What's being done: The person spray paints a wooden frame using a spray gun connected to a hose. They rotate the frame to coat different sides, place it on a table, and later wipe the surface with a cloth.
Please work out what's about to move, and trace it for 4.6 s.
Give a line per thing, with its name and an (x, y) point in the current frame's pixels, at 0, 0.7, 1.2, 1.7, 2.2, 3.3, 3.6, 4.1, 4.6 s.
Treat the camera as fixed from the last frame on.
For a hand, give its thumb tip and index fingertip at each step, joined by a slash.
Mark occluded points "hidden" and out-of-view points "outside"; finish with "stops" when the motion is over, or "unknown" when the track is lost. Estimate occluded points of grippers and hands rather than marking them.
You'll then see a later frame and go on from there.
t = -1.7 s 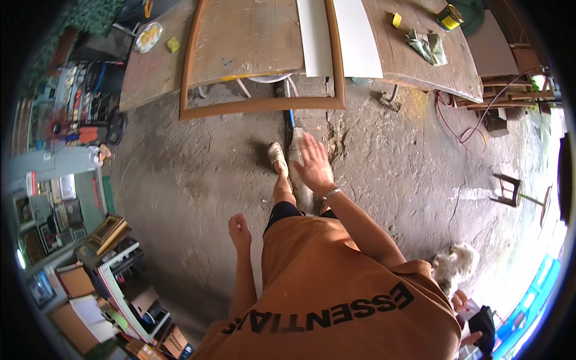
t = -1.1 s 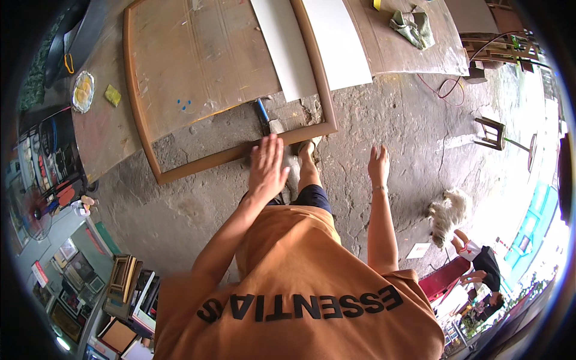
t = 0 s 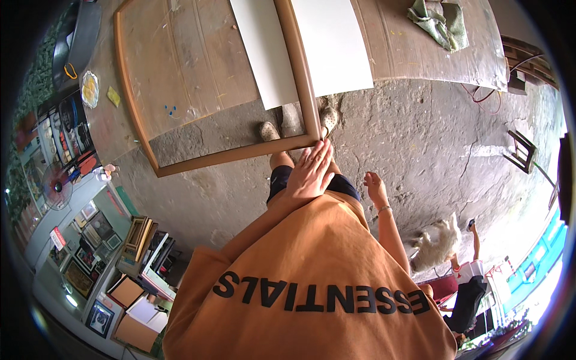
left hand: (330, 173)/(326, 145) (338, 148)/(320, 118) (353, 178)/(358, 152) (298, 168)/(291, 177) outside (242, 250)/(240, 246) (335, 267)/(328, 259) (320, 213)/(313, 212) (411, 275)/(409, 271)
right hand: (367, 175)/(367, 174) (369, 174)/(368, 174) (372, 178)/(370, 177) (361, 165)/(359, 173) (304, 165)/(306, 171) (325, 227)/(324, 226) (304, 249)/(300, 247) (313, 269)/(311, 266) (341, 303)/(336, 300)

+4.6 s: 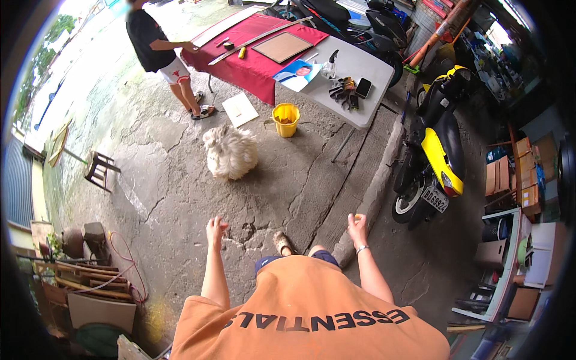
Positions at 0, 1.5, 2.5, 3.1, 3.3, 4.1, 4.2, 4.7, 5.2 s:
dark gray cloth: (337, 93) (318, 89) (294, 84) (262, 121) (263, 141) (277, 174) (279, 172) (282, 231) (286, 214)
clear spray bottle with black nozzle: (329, 67) (329, 67) (343, 57) (318, 77) (314, 96) (325, 110) (321, 104) (334, 54) (338, 60)
left hand: (219, 218)/(222, 219) (323, 72)/(323, 76) (286, 67)/(284, 69) (239, 113)/(248, 113) (240, 145)/(248, 136) (264, 185)/(265, 171) (267, 185)/(266, 169) (281, 242)/(275, 233) (278, 227)/(277, 218)
right hand: (349, 215)/(356, 216) (326, 72)/(325, 74) (345, 49)/(338, 51) (299, 96)/(295, 97) (293, 117)/(295, 116) (309, 148)/(301, 147) (318, 140)/(306, 143) (333, 54)/(331, 57) (334, 66)/(342, 58)

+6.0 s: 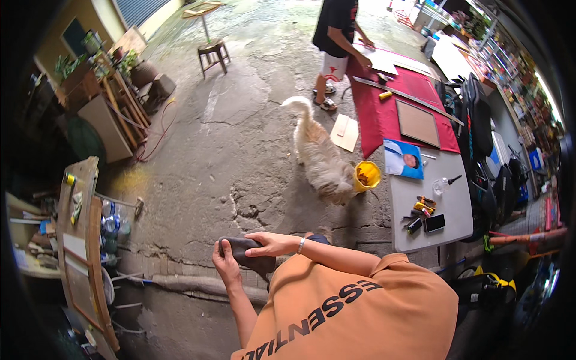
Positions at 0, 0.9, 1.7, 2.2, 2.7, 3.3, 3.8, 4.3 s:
dark gray cloth: (248, 254) (146, 319) (126, 346) (112, 338) (121, 351) (100, 311) (106, 336) (98, 288)
left hand: (224, 240)/(230, 243) (136, 324)/(136, 313) outside/(140, 355) (126, 355)/(130, 353) (119, 347)/(121, 344) (121, 342)/(125, 342) (116, 338)/(120, 336) (112, 337)/(116, 335)
right hand: (247, 254)/(243, 248) (147, 322)/(143, 321) (128, 346)/(123, 346) (116, 341)/(110, 340) (119, 354)/(118, 349) (101, 312)/(97, 308) (111, 341)/(106, 337) (101, 289)/(96, 286)

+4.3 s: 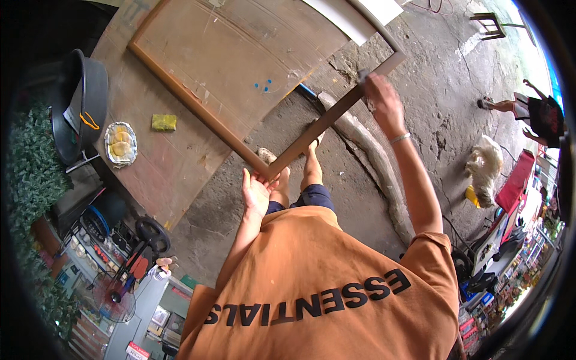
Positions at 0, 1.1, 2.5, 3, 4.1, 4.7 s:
dark gray cloth: (364, 82) (421, 53) (395, 47) (371, 65) (361, 105) (278, 161)
left hand: (243, 168)/(263, 166) (238, 168)/(257, 168) (236, 166)/(257, 162) (237, 167)/(258, 163) (239, 154)/(265, 153) (239, 156)/(265, 153)
right hand: (378, 94)/(369, 77) (427, 62)/(429, 46) (414, 65)/(402, 46) (386, 82)/(377, 66) (365, 107)/(373, 91) (292, 183)/(281, 164)

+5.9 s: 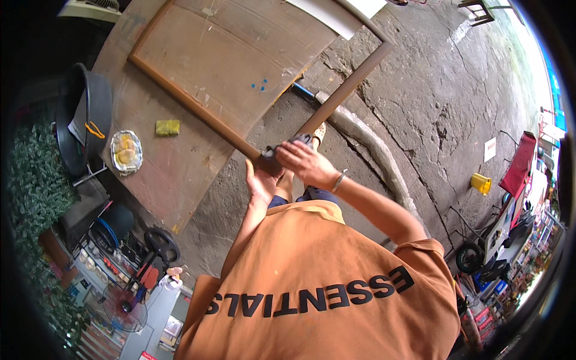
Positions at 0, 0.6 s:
dark gray cloth: (286, 148) (316, 115)
right hand: (295, 170)/(281, 153) (330, 132)/(310, 123)

